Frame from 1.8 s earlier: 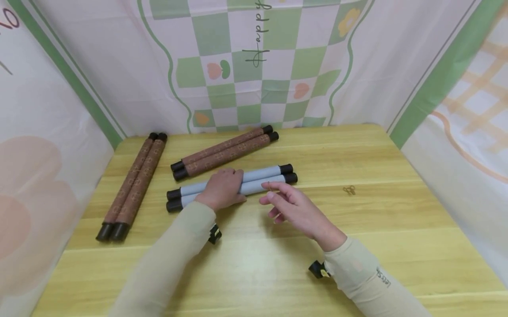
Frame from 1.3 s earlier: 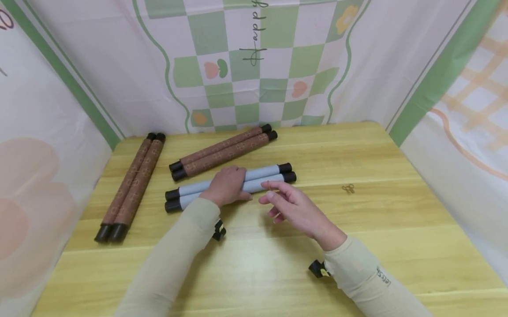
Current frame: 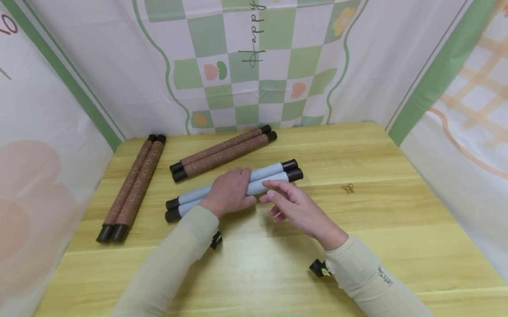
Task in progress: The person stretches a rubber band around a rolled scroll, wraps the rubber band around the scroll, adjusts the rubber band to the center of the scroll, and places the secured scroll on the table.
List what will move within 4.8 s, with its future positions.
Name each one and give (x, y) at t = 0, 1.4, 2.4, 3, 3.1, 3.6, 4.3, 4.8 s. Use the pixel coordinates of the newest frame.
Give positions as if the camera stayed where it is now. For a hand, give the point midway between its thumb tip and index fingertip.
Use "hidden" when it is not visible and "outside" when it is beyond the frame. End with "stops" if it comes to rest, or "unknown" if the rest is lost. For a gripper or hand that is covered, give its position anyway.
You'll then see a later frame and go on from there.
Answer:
light blue rolled scroll: (234, 189) (218, 197) (226, 201) (222, 198) (222, 197) (223, 196) (225, 203) (213, 194)
thin brown rubber band: hidden (300, 184) (281, 194) (274, 183) (272, 181) (271, 175) (271, 180) (270, 185)
left hand: (261, 188) (252, 194) (261, 199) (258, 190) (257, 187) (256, 183) (264, 189) (249, 175)
right hand: (277, 188) (300, 178) (290, 191) (294, 181) (292, 183) (284, 185) (284, 191) (291, 207)

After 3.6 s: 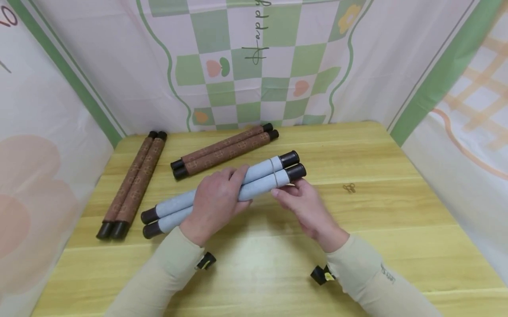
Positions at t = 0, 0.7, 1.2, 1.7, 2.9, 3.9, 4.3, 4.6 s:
light blue rolled scroll: (225, 194) (227, 201) (215, 192) (210, 189) (207, 187) (222, 190) (219, 193) (219, 196)
thin brown rubber band: (274, 173) (274, 178) (273, 183) (265, 179) (260, 174) (272, 188) (280, 190) (286, 190)
left hand: (259, 182) (266, 187) (252, 174) (248, 169) (246, 165) (262, 183) (260, 188) (262, 196)
right hand: (286, 184) (287, 190) (295, 206) (287, 212) (294, 208) (306, 171) (307, 164) (294, 174)

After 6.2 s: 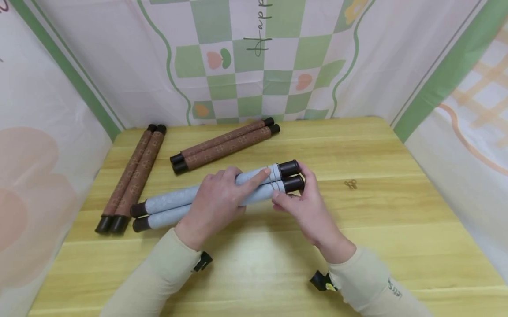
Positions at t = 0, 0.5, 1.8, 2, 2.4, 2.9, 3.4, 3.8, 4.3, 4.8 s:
light blue rolled scroll: (218, 196) (215, 200) (216, 205) (216, 207) (219, 209) (223, 212) (224, 214) (224, 214) (229, 209) (233, 205)
thin brown rubber band: (275, 180) (273, 181) (275, 193) (277, 197) (279, 200) hidden hidden hidden (279, 203) (284, 200)
left hand: (267, 188) (267, 188) (264, 195) (262, 198) (263, 200) (265, 203) (266, 204) (265, 202) (260, 202) (238, 204)
right hand: (296, 176) (297, 179) (290, 191) (290, 196) (294, 201) (289, 205) (283, 205) (280, 206) (294, 201) (299, 201)

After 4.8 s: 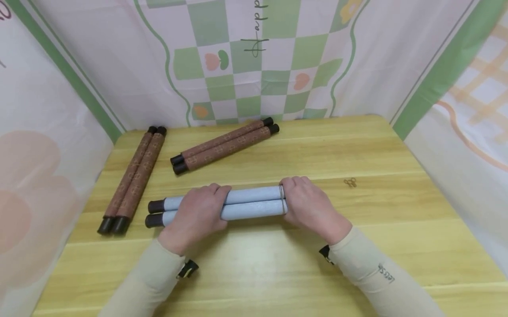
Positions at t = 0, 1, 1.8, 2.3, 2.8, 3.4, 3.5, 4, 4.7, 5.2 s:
light blue rolled scroll: (233, 204) (236, 207) (245, 210) (240, 208) (247, 203) (250, 205) (250, 205) (255, 209) (251, 205) (251, 205)
left hand: (238, 204) (242, 207) (253, 210) (248, 207) (240, 204) (244, 207) stops
right hand: (298, 200) (286, 204) (269, 211) (284, 206) (297, 201) (285, 204) (284, 205) (272, 210) (293, 205) (288, 207)

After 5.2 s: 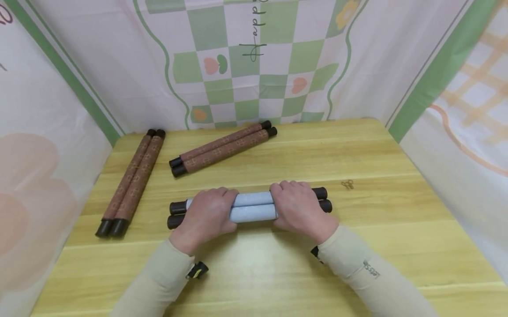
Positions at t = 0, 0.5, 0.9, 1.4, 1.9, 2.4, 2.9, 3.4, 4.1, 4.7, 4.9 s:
light blue rolled scroll: (249, 207) (254, 209) (260, 210) (256, 206) (257, 204) (260, 206) (264, 207) (260, 206) (261, 209) stops
thin brown rubber band: (275, 205) (272, 205) (269, 205) (266, 204) (266, 203) (265, 204) (264, 205) (263, 205) (264, 208) stops
left hand: (245, 210) (249, 210) (254, 212) (251, 208) (245, 207) (249, 208) (252, 210) (249, 208) (251, 212) (253, 214) (254, 215)
right hand: (286, 208) (275, 211) (267, 214) (274, 207) (287, 203) (280, 209) (268, 211) (277, 212) (281, 211) stops

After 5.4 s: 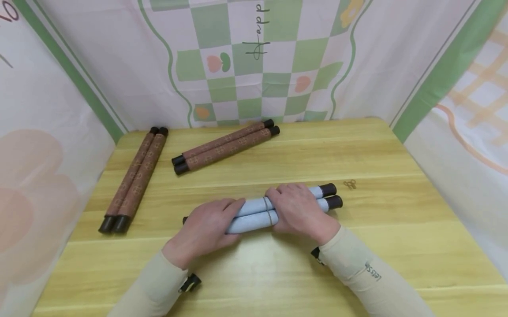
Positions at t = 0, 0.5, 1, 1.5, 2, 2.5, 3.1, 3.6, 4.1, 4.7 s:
light blue rolled scroll: (264, 212) (246, 202) (200, 175) (165, 162) (157, 167) (155, 168) (156, 168) (160, 172) stops
thin brown rubber band: (268, 210) (250, 201) (202, 171) (167, 158) (159, 162) (157, 162) (158, 162) (162, 168) stops
left hand: (253, 217) (237, 211) (197, 190) (169, 179) (161, 181) (161, 183) (160, 183) (165, 191) (166, 192) (155, 193)
right hand: (284, 211) (277, 197) (279, 192) (280, 193) (279, 196) (279, 199) (280, 202) stops

